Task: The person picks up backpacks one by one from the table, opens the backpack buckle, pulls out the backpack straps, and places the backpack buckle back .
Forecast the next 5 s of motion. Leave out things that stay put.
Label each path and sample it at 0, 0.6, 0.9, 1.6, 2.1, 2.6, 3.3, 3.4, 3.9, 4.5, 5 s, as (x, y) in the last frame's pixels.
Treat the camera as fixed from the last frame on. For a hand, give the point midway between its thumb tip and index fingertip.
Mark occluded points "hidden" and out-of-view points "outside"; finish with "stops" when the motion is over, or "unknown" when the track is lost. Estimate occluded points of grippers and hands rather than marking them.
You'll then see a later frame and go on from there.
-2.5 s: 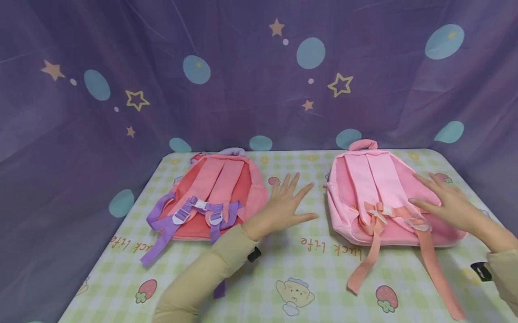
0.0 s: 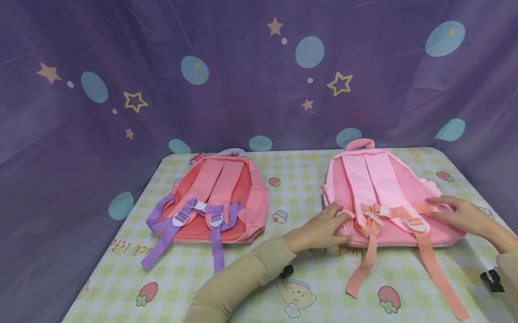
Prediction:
light pink backpack with peach straps: (383, 198) (367, 200) (355, 200) (333, 198) (321, 197) stops
white plastic buckle: (384, 211) (384, 211) (384, 211) (384, 211) (384, 211) (384, 211) (384, 211) (384, 211) (384, 211) (320, 209) (320, 209)
left hand: (346, 228) (329, 231) (318, 233) (292, 231) (280, 229) (278, 228) (285, 211) (288, 208) (300, 200) (307, 204) (307, 207)
right hand: (422, 206) (405, 210) (394, 211) (370, 211) (357, 209) (356, 209) (353, 200) (348, 200) (331, 201) (319, 206) (316, 210)

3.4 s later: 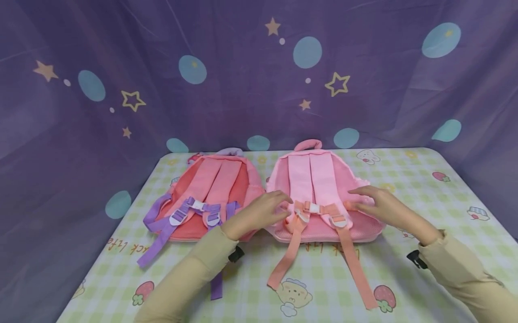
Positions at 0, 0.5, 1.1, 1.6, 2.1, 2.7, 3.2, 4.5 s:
left hand: (285, 208) (297, 200) (304, 203) (304, 206) (303, 209) (304, 209) (306, 205) (305, 201)
right hand: (345, 200) (328, 201) (316, 206) (313, 209) (309, 211) (309, 211) (311, 207) (316, 204)

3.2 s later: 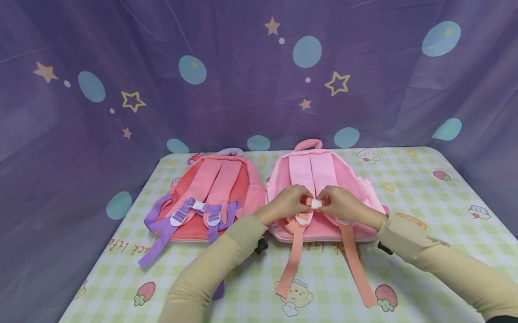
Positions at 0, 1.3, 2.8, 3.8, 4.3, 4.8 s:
white plastic buckle: (316, 204) (313, 199) (293, 192) (292, 188) (294, 189) (299, 192)
left hand: (307, 204) (306, 201) (292, 193) (289, 189) (292, 190) (295, 193)
right hand: (312, 207) (317, 203) (325, 206) (330, 202) (324, 193) (315, 192)

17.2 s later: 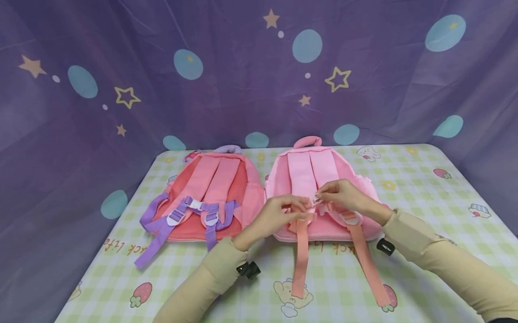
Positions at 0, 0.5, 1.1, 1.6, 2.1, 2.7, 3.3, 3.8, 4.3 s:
white plastic buckle: (316, 199) (318, 200) (319, 200) (319, 201) (319, 201) (320, 201) (321, 201) (324, 206) (327, 210)
left hand: (302, 214) (305, 224) (306, 217) (302, 197) (304, 198) (306, 198) (308, 197) (307, 199) (308, 202)
right hand: (311, 197) (313, 198) (315, 199) (316, 200) (317, 200) (317, 200) (319, 199) (322, 205) (324, 209)

